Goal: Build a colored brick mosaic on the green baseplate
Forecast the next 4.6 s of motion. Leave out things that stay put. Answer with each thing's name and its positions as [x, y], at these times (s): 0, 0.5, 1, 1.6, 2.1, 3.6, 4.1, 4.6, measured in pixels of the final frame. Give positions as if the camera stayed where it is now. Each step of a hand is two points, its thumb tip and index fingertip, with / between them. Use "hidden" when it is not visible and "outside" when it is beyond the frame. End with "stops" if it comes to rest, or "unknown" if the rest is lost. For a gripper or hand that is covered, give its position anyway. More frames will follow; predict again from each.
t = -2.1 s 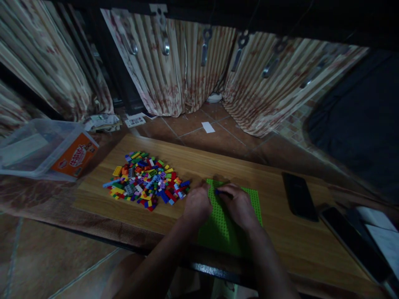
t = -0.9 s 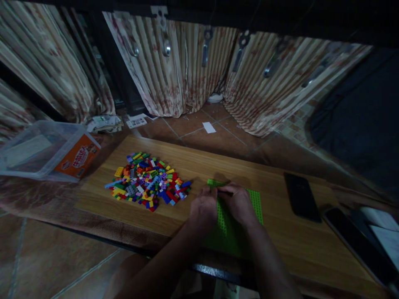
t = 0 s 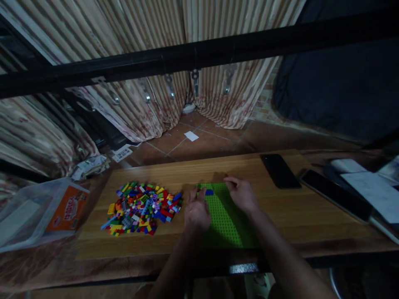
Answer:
long red brick: hidden hidden hidden hidden hidden [177, 206] [178, 205] [184, 198]
left hand: [204, 203]/[205, 189] [208, 204]/[208, 191] [208, 207]/[207, 193] [202, 198]/[205, 192] [204, 197]/[207, 195] [176, 212]/[174, 206] [172, 210]/[173, 207] [178, 205]/[181, 202]
right hand: [228, 182]/[223, 180] [221, 188]/[216, 189] [217, 191]/[212, 194] [213, 192]/[209, 191] [210, 195]/[207, 195] unknown

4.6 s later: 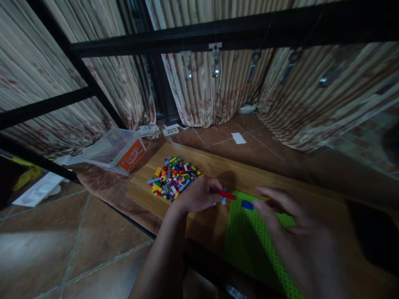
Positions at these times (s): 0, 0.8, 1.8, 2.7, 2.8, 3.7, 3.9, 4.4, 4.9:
long red brick: [227, 195] [256, 193] [217, 208] stops
blue brick: hidden hidden [215, 193] [263, 210] stops
left hand: [222, 198]/[224, 197] [232, 203]/[236, 197] [201, 191]/[208, 188] [236, 203]/[242, 204] [239, 205]/[245, 204] [182, 174]/[188, 169] [172, 174]/[177, 167] [183, 180]/[187, 175] [187, 183]/[197, 176]

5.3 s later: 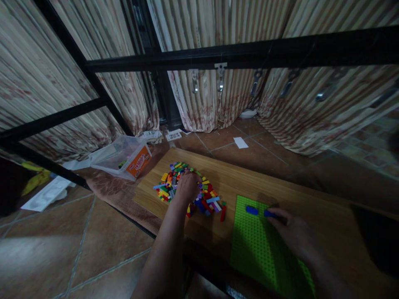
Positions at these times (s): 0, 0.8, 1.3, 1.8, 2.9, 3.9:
left hand: [194, 186]/[202, 182] [261, 203]/[255, 199] [247, 208]/[250, 201] [249, 212]/[252, 205] unknown
right hand: [270, 215]/[267, 212] [261, 210]/[256, 203] [266, 213]/[261, 208] [265, 215]/[261, 209] [265, 215]/[258, 211] [272, 216]/[266, 211]

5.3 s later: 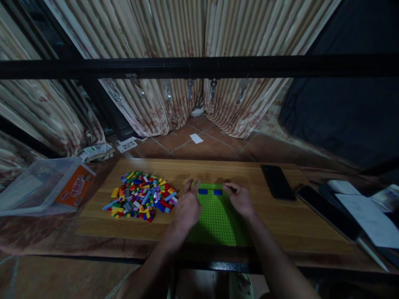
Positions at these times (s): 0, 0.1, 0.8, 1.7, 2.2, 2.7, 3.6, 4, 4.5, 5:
blue brick: hidden hidden [161, 208] [161, 208] [161, 208] [159, 210] [190, 207] [170, 214] [161, 211] [161, 211]
left hand: [193, 198]/[198, 180] [188, 192]/[192, 177] [153, 174]/[153, 169] [139, 172]/[140, 169] [89, 175]/[99, 179] [67, 180]/[83, 186] [105, 172]/[108, 177] [101, 172]/[105, 177] [82, 179]/[88, 183] [61, 187]/[70, 190]
right hand: [224, 186]/[222, 186] [222, 187]/[221, 187] [219, 189]/[219, 189] [210, 193]/[212, 191] [181, 207]/[180, 203] [160, 215]/[161, 209] [190, 210]/[191, 206] [170, 217]/[169, 214] [163, 208]/[162, 204] [154, 182]/[150, 183]

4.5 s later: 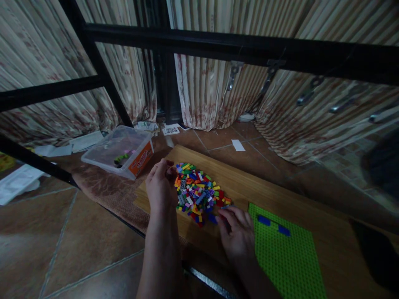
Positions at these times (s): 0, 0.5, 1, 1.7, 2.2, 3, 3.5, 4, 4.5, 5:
yellow brick: [178, 182] [178, 182] [171, 180] [234, 218] [282, 231] [260, 224] [261, 223] [262, 223] [262, 224] [265, 226]
left hand: [169, 160]/[169, 165] [150, 161]/[153, 165] [141, 164]/[144, 167] [163, 161]/[164, 165] [262, 203]/[260, 208] [255, 220]/[260, 213] [257, 221]/[260, 212] [257, 222]/[260, 212] [256, 220]/[259, 215] [258, 220]/[262, 215]
right hand: [220, 217]/[218, 212] [214, 184]/[207, 181] [176, 181]/[174, 176] [243, 209]/[227, 210] [287, 230]/[276, 222] [268, 224]/[261, 226] [269, 226]/[262, 229] [270, 226]/[263, 229] [268, 224]/[263, 228] [279, 225]/[272, 234]

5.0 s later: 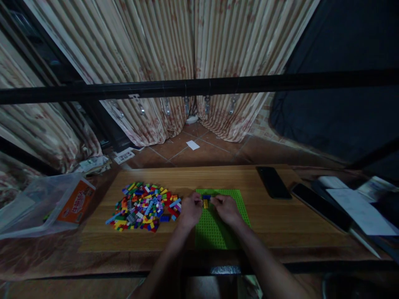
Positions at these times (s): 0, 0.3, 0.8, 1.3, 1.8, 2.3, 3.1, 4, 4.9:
gray brick: hidden hidden hidden hidden hidden hidden [189, 201] [206, 210] [205, 210]
left hand: [200, 203]/[203, 197] [203, 205]/[205, 193] [206, 207]/[207, 196] [209, 210]/[208, 198] [175, 200]/[179, 193] [130, 226]/[131, 219] [191, 210]/[193, 203] [198, 211]/[203, 207] [202, 210]/[203, 205]
right hand: [213, 198]/[212, 207] [228, 193]/[225, 198] [222, 195]/[220, 197] [222, 196]/[223, 195] [216, 199]/[216, 199] [215, 197]/[215, 198] [204, 206]/[200, 198] [210, 216]/[204, 208] [208, 212]/[207, 211]

